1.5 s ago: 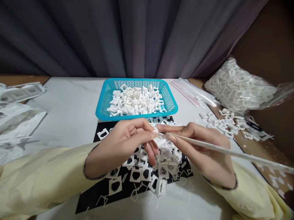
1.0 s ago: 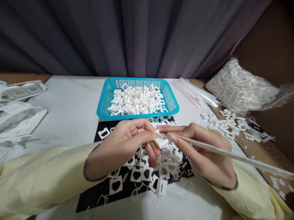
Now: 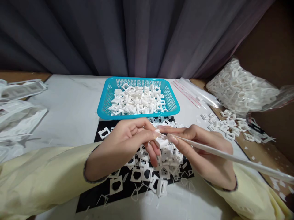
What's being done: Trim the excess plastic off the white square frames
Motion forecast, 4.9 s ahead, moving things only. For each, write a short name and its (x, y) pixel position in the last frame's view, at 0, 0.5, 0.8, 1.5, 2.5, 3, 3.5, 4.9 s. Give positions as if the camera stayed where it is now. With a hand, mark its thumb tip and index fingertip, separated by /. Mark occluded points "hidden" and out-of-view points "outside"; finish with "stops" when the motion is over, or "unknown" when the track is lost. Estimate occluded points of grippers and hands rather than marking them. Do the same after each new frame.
craft knife with long white wrapped handle: (217, 153) (215, 153) (215, 158) (205, 171) (226, 168) (254, 134) hidden (230, 143)
left hand: (160, 132)/(160, 143) (160, 132)/(160, 142) (159, 132)/(159, 142) (162, 135)/(162, 145) (165, 136)/(166, 139) (140, 105)/(144, 95) (147, 141)/(142, 141) (161, 122)/(164, 134)
right hand: (173, 141)/(180, 151) (172, 142)/(179, 151) (172, 142)/(178, 151) (171, 145)/(174, 152) (180, 145)/(179, 151) (204, 121)/(205, 119) unknown

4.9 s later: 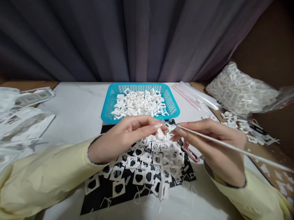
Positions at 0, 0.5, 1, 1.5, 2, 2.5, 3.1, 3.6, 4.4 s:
craft knife with long white wrapped handle: (223, 144) (217, 167) (191, 181) (228, 149) (216, 168) (186, 185) (223, 160) (220, 169) (229, 163)
white square plastic frame: (160, 133) (160, 135) (158, 136) (162, 140) (161, 139) (159, 137) (161, 142) (160, 143) (164, 145)
left hand: (160, 126)/(163, 137) (161, 129)/(166, 140) (160, 130)/(163, 140) (164, 132)/(167, 143) (162, 131)/(160, 145) (163, 130)/(160, 141) (164, 134)/(168, 145) (164, 136)/(164, 148) (165, 140)/(164, 149)
right hand: (182, 134)/(181, 127) (180, 146)/(179, 157) (175, 148)/(165, 149) (183, 137)/(189, 142) (180, 149)/(181, 159) (174, 151)/(165, 152) (184, 148)/(192, 154) (181, 151)/(182, 159) (186, 154)/(189, 160)

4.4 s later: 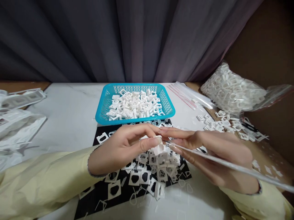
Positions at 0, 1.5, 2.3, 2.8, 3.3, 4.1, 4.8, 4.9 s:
craft knife with long white wrapped handle: (218, 160) (216, 169) (220, 163) (219, 159) (215, 171) (208, 171) (219, 147) (224, 145)
white square plastic frame: (158, 145) (161, 138) (155, 143) (155, 141) (155, 142) (157, 141) (158, 143) (157, 139)
left hand: (159, 140)/(158, 149) (160, 135)/(156, 138) (155, 137)/(155, 136) (155, 135)/(153, 137) (157, 138)/(151, 139) (157, 133)/(150, 139) (158, 137)/(153, 144) (156, 132)/(149, 140)
right hand: (178, 153)/(181, 159) (180, 148)/(176, 155) (175, 151)/(171, 150) (177, 148)/(180, 155) (175, 151)/(173, 163) (173, 149)/(172, 159) (181, 125)/(184, 132) (178, 133)/(187, 142)

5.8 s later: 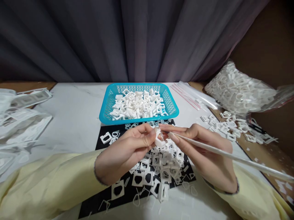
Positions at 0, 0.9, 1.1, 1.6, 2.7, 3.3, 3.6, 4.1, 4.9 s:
craft knife with long white wrapped handle: (218, 152) (197, 169) (225, 149) (219, 139) (223, 148) (219, 155) (219, 156) (213, 160) (216, 154)
white square plastic frame: (160, 138) (164, 144) (163, 142) (161, 141) stops
left hand: (157, 132)/(157, 135) (162, 138)/(158, 146) (161, 137)/(162, 141) (159, 133)/(159, 139) (162, 139)/(166, 143) (162, 135)/(167, 135) (161, 137)/(165, 138) (161, 136)/(163, 137) (161, 136)/(159, 142)
right hand: (173, 142)/(178, 149) (171, 143)/(169, 147) (177, 135)/(184, 145) (173, 137)/(188, 150) (179, 131)/(184, 140) (175, 147)/(182, 155) (175, 145)/(181, 154) (176, 136)/(176, 140) (174, 143)/(180, 152)

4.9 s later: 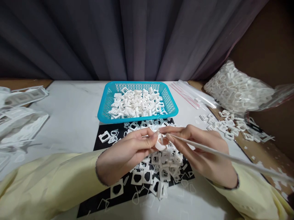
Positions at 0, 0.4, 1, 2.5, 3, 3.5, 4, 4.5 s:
craft knife with long white wrapped handle: (216, 153) (223, 146) (269, 124) (234, 191) (227, 197) (225, 200) (236, 199) (231, 199)
white square plastic frame: (160, 141) (161, 139) (159, 137) (166, 161) stops
pink-handled metal snips: (185, 148) (185, 148) (185, 148) (191, 158) (186, 162) stops
left hand: (161, 134)/(159, 141) (160, 134)/(159, 139) (158, 132)/(150, 141) (164, 155)/(167, 156) (164, 153)/(165, 157) (166, 156)/(165, 158) (164, 154)/(164, 158) (168, 153)/(166, 157)
right hand: (174, 142)/(179, 151) (177, 136)/(185, 146) (228, 112)/(226, 123) (192, 169)/(194, 148) (195, 173)/(198, 157) (193, 170)/(193, 154) (198, 171)/(201, 154) (197, 171)/(196, 154)

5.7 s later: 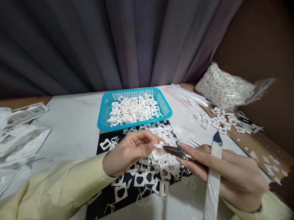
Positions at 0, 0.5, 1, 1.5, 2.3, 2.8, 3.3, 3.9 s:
craft knife with long white wrapped handle: (214, 177) (210, 178) (207, 178) (213, 179) (213, 181) (208, 180) (211, 163) (214, 151)
white square plastic frame: (159, 152) (160, 153) (160, 154) (160, 155) (161, 156) (160, 156) (158, 154) (156, 144)
pink-handled metal snips: (180, 153) (180, 152) (179, 152) (181, 154) (181, 156) (179, 155) (180, 149) (180, 145)
left hand: (159, 147)/(159, 150) (159, 145)/(158, 150) (160, 144)/(160, 149) (161, 144)/(161, 151) (163, 149)/(161, 151) (162, 148)/(161, 151) (161, 144)/(161, 148) (156, 140)/(156, 143)

